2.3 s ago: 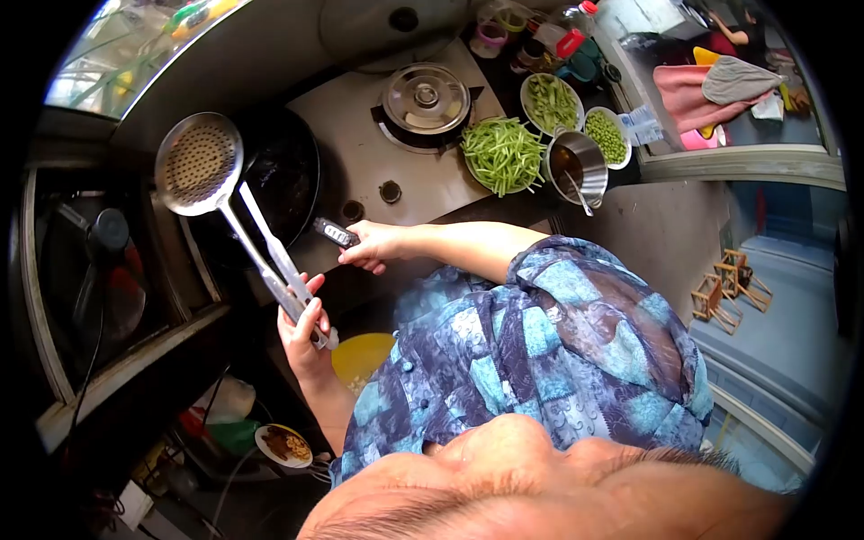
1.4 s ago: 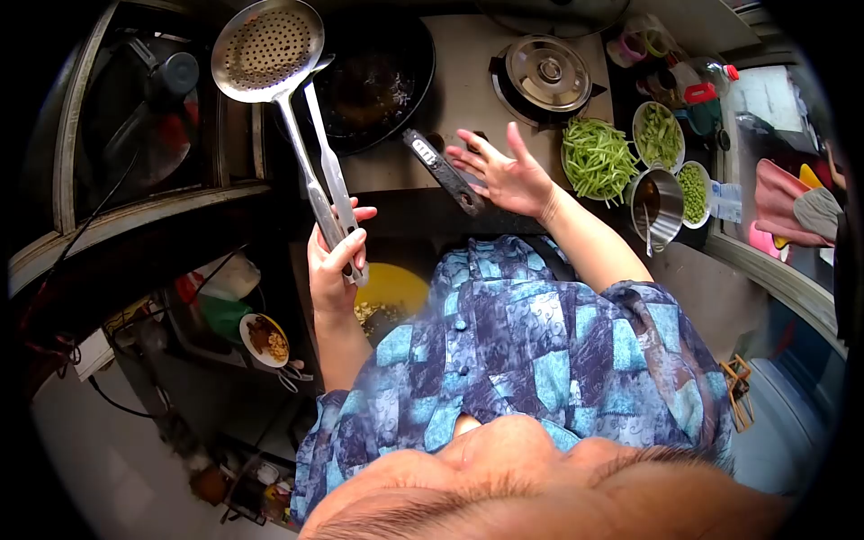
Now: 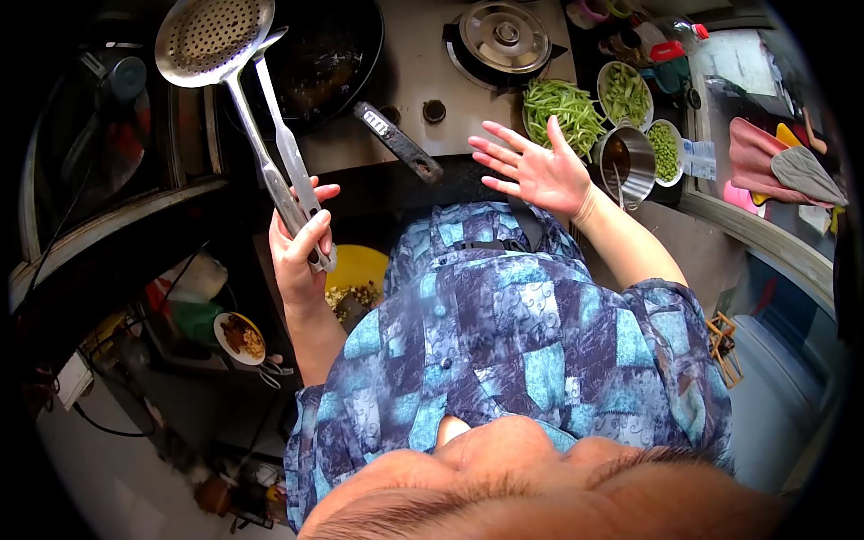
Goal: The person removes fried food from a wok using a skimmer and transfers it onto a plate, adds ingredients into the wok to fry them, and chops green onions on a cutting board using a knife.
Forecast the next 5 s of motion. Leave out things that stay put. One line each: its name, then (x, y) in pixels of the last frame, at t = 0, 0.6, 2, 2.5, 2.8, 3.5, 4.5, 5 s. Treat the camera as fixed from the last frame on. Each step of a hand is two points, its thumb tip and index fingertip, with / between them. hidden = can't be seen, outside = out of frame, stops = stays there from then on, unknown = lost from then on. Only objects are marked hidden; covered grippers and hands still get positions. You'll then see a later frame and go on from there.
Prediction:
perforated steel skimmer: (234, 84) (233, 101) (215, 140) (171, 152) (133, 126) (166, 19) (332, 4) (323, 45)
steel spatula: (278, 124) (276, 133) (256, 163) (217, 179) (181, 163) (210, 78) (353, 70) (334, 118)
black wok: (313, 57) (313, 57) (313, 57) (232, 99) (224, 64) (284, 23) (479, 61) (418, 86)
left hand: (323, 217)/(314, 180) (322, 222)/(313, 188) (315, 250)/(307, 216) (272, 264)/(266, 227) (244, 265)/(238, 224) (256, 255)/(252, 194) (345, 196)/(359, 158) (333, 230)/(350, 195)
right hand: (554, 113)/(486, 125) (515, 122)/(484, 142) (339, 135)/(318, 141) (315, 172)/(318, 176) (310, 165)/(338, 162) (432, 210)/(454, 197) (539, 252)/(552, 249) (475, 252)/(490, 252)

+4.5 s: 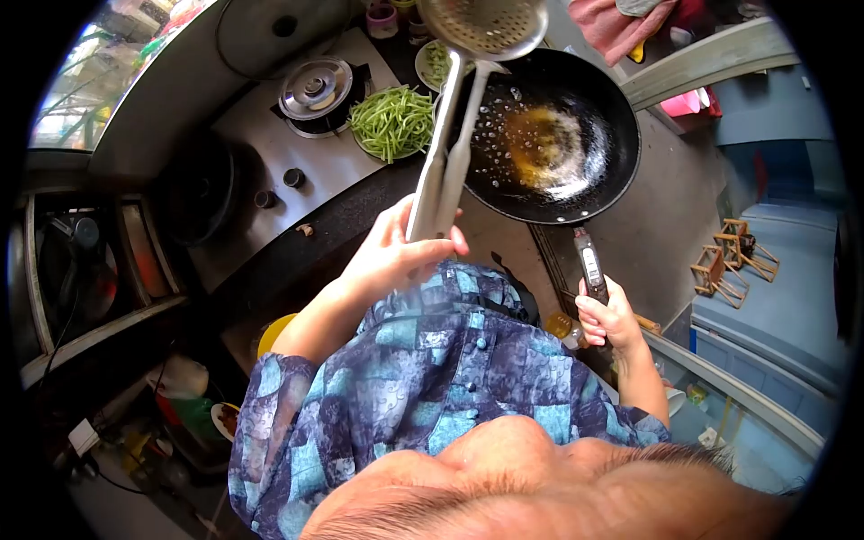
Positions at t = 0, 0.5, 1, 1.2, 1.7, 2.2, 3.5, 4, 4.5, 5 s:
perforated steel skimmer: (456, 67) (442, 103) (410, 119) (403, 118) (380, 119) (384, 120) (388, 137) (321, 143) (242, 128) (193, 214)
steel spatula: (466, 135) (439, 173) (413, 197) (409, 202) (390, 204) (393, 211) (404, 222) (347, 216) (284, 176) (239, 249)
black wok: (547, 138) (537, 143) (523, 144) (518, 141) (497, 132) (484, 130) (472, 136) (426, 143) (321, 104) (281, 106)
left hand: (454, 247)/(455, 211) (428, 271)/(438, 242) (410, 282)/(421, 254) (406, 279)/(416, 252) (387, 274)/(396, 248) (391, 274)/(398, 251) (404, 290)/(414, 263) (352, 317)/(367, 280) (327, 278)/(326, 242) (288, 310)/(286, 283)
right hand: (579, 299)/(587, 296) (529, 296)/(539, 296) (509, 301)/(520, 302) (509, 296)/(520, 297) (491, 277)/(504, 276) (489, 272)/(503, 272) (502, 273)/(518, 274) (475, 304)/(486, 300) (387, 221)/(395, 211) (311, 211)/(321, 208)

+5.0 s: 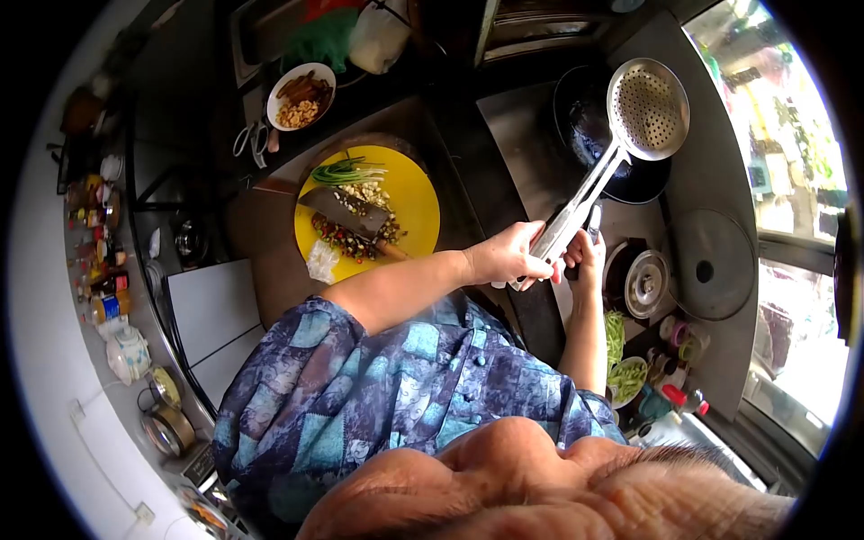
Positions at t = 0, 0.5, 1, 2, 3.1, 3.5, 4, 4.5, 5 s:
perforated steel skimmer: (620, 148) (582, 133) (566, 138) (553, 93) (245, 175) (201, 88) (236, 65) (253, 58) (253, 58)
steel spatula: (591, 202) (578, 177) (582, 198) (578, 190) (575, 175) (552, 145) (477, 104) (473, 88) (593, 112)
black wok: (607, 138) (577, 104) stops
white bowl with orange motif: (301, 97) (301, 97) (301, 97) (301, 97) (301, 97) (301, 97) (301, 97) (281, 97) (352, 95)
crumpled white tissue: hidden hidden hidden hidden hidden hidden hidden (259, 141) (293, 154)
left hand: (553, 271)/(561, 253) (551, 256)/(553, 239) (545, 252)/(539, 242) (490, 174)/(486, 162) (274, 311)/(269, 308) (215, 139)/(209, 143) (228, 96)/(222, 94) (260, 116)/(260, 113) (305, 117)/(312, 104)
right hand: (578, 227)/(581, 234) (555, 233)/(542, 227) (573, 257)/(563, 248) (576, 258)/(569, 252) (577, 252)/(581, 250) (564, 206)/(578, 201) (480, 147)/(482, 134) (484, 128)/(477, 112) (621, 168)/(622, 157)

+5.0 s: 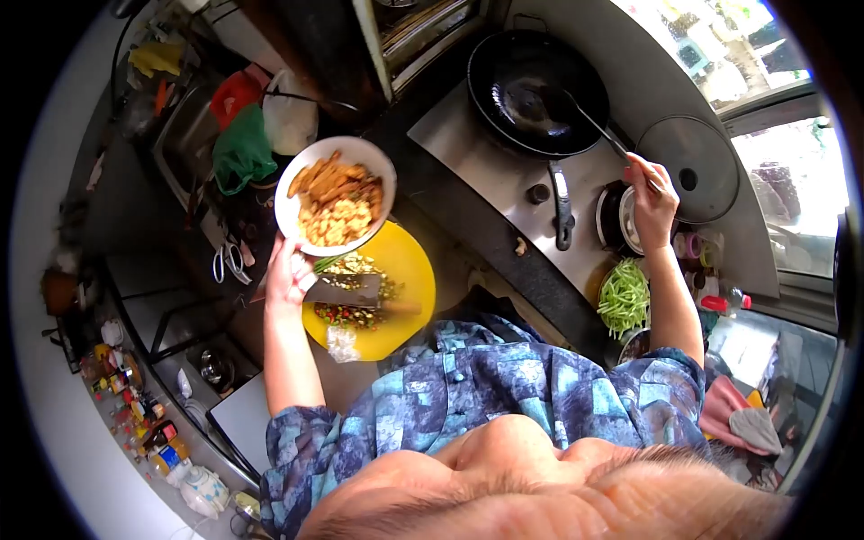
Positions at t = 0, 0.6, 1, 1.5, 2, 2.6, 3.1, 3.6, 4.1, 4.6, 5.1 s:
steel spatula: (589, 119) (599, 87) (597, 70) (604, 68) (606, 96) (597, 126) (568, 128) (574, 123) (579, 130) (569, 127) (549, 119)
white bowl with orange motif: (335, 194) (525, 79) (513, 62) (538, 75) (520, 83) (416, 153) (407, 175) (407, 172) (403, 203) (405, 220) (400, 219)
crumpled white tissue: (306, 281) (484, 107) (470, 80) (497, 92) (479, 106) (399, 224) (412, 230) (411, 228) (404, 267) (408, 285) (407, 285)
left hand: (299, 239)/(296, 219) (508, 76)/(490, 63) (504, 48)/(481, 36) (533, 60)/(507, 46) (511, 69)/(485, 56) (392, 183)/(378, 176) (403, 208)/(382, 200) (403, 207)/(383, 197) (395, 243)/(376, 230) (398, 261)/(379, 248) (395, 260)/(374, 249)
right hand: (635, 167)/(632, 155) (698, 104)/(683, 98) (663, 70)/(654, 67) (682, 81)/(672, 76) (673, 122)/(666, 113) (645, 197)/(633, 172) (601, 187)/(589, 170) (600, 185)/(591, 167) (614, 187)/(608, 172) (600, 192)/(590, 175) (587, 182)/(572, 164)

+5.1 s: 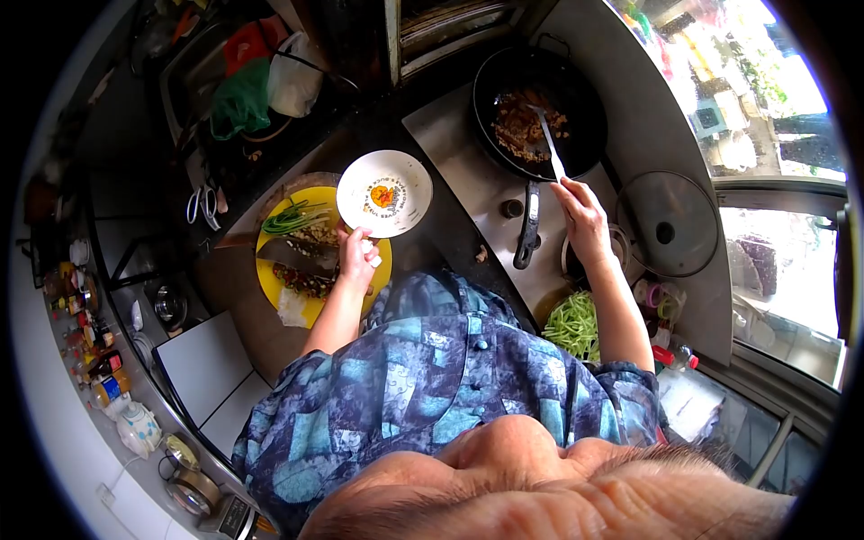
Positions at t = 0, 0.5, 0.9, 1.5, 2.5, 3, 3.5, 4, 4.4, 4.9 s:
steel spatula: (549, 140) (561, 150) (551, 177) (557, 155) (571, 193) (571, 193) (571, 193) hidden hidden hidden
white bowl with orange motif: (383, 193) (385, 198) (385, 192) (378, 203) (310, 261) (214, 329) (228, 197) (233, 162) (233, 162) hidden
black-framed cabinet door: (203, 364) (203, 364) (203, 364) (203, 364) (203, 364) (203, 364) (203, 364) (184, 355) stops
crumpled white tissue: (373, 256) (372, 260) (370, 256) (366, 268) (328, 320) (246, 372) (202, 391) (175, 362) (162, 346) (147, 344)
left hand: (368, 230)/(351, 215) (368, 237)/(351, 218) (367, 232)/(352, 213) (362, 243)/(347, 225) (316, 303)/(290, 282) (234, 351)/(220, 332) (195, 389)/(188, 374) (155, 360)/(161, 363) (152, 338)/(155, 338) (137, 351)/(138, 344)
right hand: (566, 206)/(557, 186) (577, 211)/(565, 191) (578, 231)/(569, 214) (572, 217)/(565, 202) (494, 275)/(480, 265) (260, 334)/(257, 316) (256, 204)/(257, 193) (197, 278)/(202, 276) (231, 300)/(227, 298) (231, 302)/(228, 300)

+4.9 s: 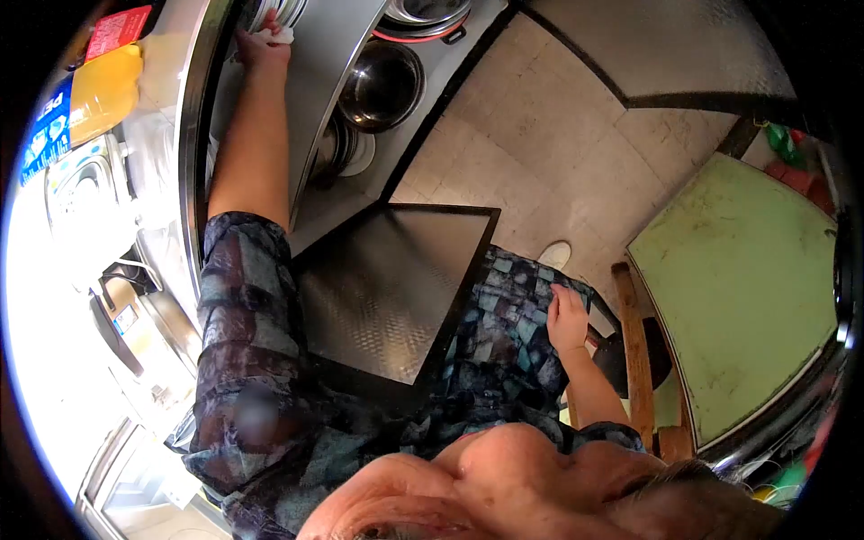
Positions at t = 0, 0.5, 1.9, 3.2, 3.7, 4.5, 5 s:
small pale plate: hidden hidden hidden hidden outside (418, 58) (463, 109)
crumpled white tissue: (278, 35) (238, 110) hidden (273, 141) (283, 29) hidden hidden
left hand: (240, 27)/(260, 15) (211, 98)/(221, 93) (239, 145)/(242, 142) (237, 123)/(250, 123) (256, 18)/(269, 12) (284, 109)/(294, 99) (390, 91)/(394, 93)
right hand: (556, 298)/(556, 286) (558, 299)/(558, 288) (237, 122)/(248, 109) outside (396, 19)/(407, 7) (290, 66)/(282, 50) (489, 137)/(505, 116)

